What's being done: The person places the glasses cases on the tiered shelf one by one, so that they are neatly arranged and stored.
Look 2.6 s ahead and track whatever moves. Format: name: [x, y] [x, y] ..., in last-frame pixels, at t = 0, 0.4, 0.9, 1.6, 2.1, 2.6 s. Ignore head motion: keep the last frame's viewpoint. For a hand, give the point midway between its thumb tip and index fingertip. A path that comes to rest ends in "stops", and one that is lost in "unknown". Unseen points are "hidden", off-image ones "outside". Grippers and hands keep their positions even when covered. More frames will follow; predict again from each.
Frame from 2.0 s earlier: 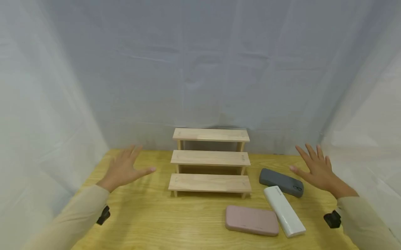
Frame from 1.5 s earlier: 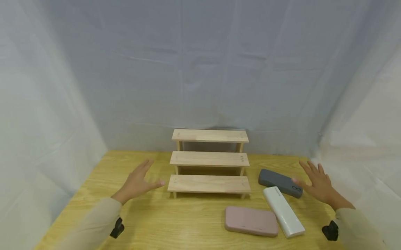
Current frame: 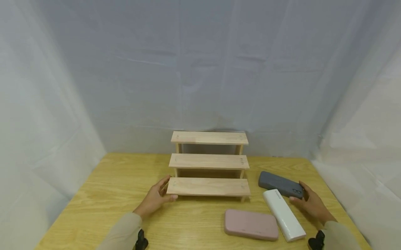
dark gray glasses case: [281, 185] [281, 185] [280, 185] [284, 179] [284, 164] [272, 147]
right hand: [286, 187] [286, 186] [286, 186] [290, 180] [291, 167] [278, 149]

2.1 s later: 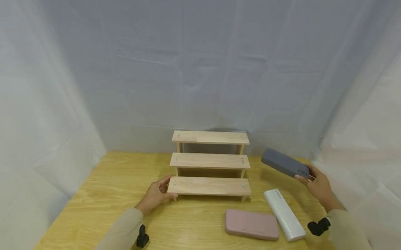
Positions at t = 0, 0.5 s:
dark gray glasses case: [285, 164] [273, 147]
right hand: [292, 167] [279, 149]

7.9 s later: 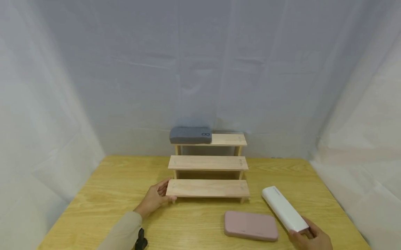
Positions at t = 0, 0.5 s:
white glasses case: [284, 209] [277, 188]
right hand: [287, 220] [282, 196]

